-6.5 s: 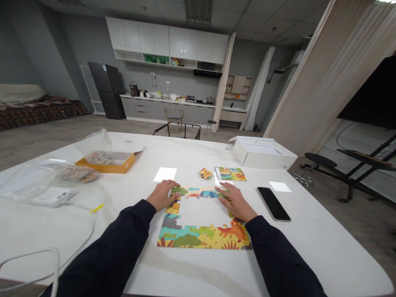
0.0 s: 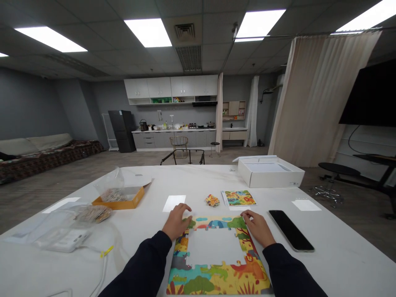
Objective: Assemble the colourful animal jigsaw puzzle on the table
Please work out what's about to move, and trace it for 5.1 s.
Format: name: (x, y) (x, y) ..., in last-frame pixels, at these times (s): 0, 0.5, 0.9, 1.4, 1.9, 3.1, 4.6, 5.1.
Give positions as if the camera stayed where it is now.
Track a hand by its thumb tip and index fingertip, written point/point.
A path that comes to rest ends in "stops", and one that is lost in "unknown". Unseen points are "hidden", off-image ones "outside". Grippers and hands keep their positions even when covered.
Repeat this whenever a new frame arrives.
orange deer puzzle piece: (212, 200) (213, 200) (212, 198) (178, 219) (179, 221) (187, 241) (193, 236) (193, 236)
left hand: (189, 217)/(191, 213) (215, 205)/(209, 200) (211, 203)/(209, 196) (174, 227)/(170, 209) (177, 228)/(173, 209) (188, 247)/(192, 230) (204, 212)/(205, 206) (213, 204)/(211, 197)

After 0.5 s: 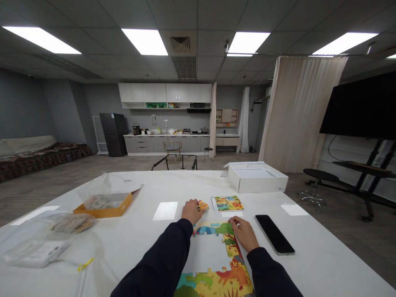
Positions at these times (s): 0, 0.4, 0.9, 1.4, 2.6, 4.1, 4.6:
orange deer puzzle piece: (202, 205) (201, 204) (165, 226) (166, 228) (173, 248) (180, 243) (180, 243)
left hand: (204, 210)/(199, 206) (200, 209)/(198, 202) (161, 234)/(157, 216) (163, 235)/(160, 216) (175, 255)/(179, 237) (193, 218)/(194, 211) (202, 210)/(200, 203)

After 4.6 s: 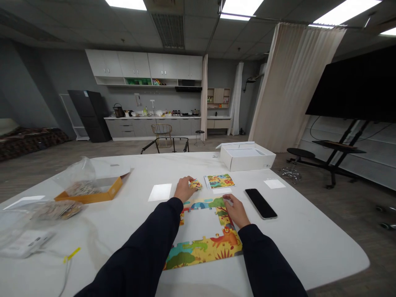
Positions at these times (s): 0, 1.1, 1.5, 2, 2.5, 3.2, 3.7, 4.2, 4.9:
yellow toucan puzzle piece: (196, 184) (188, 218) stops
blue elephant puzzle piece: hidden (193, 185) (193, 185) (193, 185) (193, 185) (193, 185) (193, 184) (196, 188) (202, 214)
left hand: (195, 189)/(194, 182) (187, 226)/(187, 207) (185, 225)/(186, 210) (187, 224)/(188, 218) (163, 210)/(164, 205) stops
right hand: (225, 201)/(223, 199) (224, 201)/(223, 199) (224, 201)/(223, 200) (224, 201)/(223, 200) (224, 202)/(223, 200) (221, 197)/(221, 188) (193, 189)/(193, 182) (197, 193)/(203, 184) (198, 221)/(198, 211)

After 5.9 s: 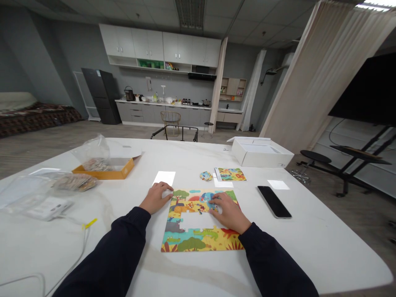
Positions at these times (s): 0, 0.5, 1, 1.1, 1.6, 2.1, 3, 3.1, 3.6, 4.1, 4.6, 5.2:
blue and yellow puzzle piece: (205, 175) (205, 175) (205, 175) (205, 175) (223, 192) (225, 206) stops
right hand: (211, 210)/(208, 203) (212, 200)/(211, 184) (205, 180)/(204, 168) (206, 181)/(204, 169) (221, 197)/(222, 188) (219, 212)/(220, 201) (224, 211)/(222, 202) (224, 211)/(222, 203) (224, 213)/(223, 204) (224, 211)/(223, 204) (218, 193)/(214, 186) (209, 181)/(208, 175)

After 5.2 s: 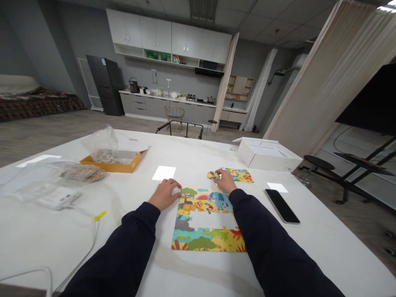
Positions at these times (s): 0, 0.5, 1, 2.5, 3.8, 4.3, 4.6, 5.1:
yellow and dark blue puzzle piece: (213, 175) (214, 196) (211, 217) (210, 219) stops
turquoise hippo puzzle piece: hidden (214, 175) (214, 175) (214, 175) (212, 175) (226, 210) (204, 215) (196, 222)
right hand: (216, 180)/(215, 174) (211, 200)/(212, 190) (212, 228)/(213, 212) (214, 224)/(210, 217) (215, 179)/(216, 172) (223, 214)/(228, 200) (201, 221)/(205, 205) (199, 231)/(194, 211)

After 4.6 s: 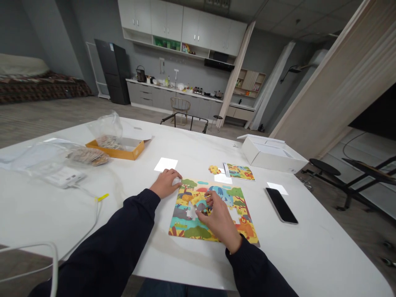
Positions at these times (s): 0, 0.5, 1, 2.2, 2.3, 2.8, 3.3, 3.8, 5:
turquoise hippo puzzle piece: (202, 206) (194, 213) stops
right hand: (199, 211)/(204, 197) (196, 221)/(193, 202) (194, 218)/(194, 205) (205, 202)/(202, 191) (212, 191)/(209, 179) (214, 174)/(215, 163) (214, 174)/(214, 163) (215, 175)/(211, 164) (210, 173)/(212, 164)

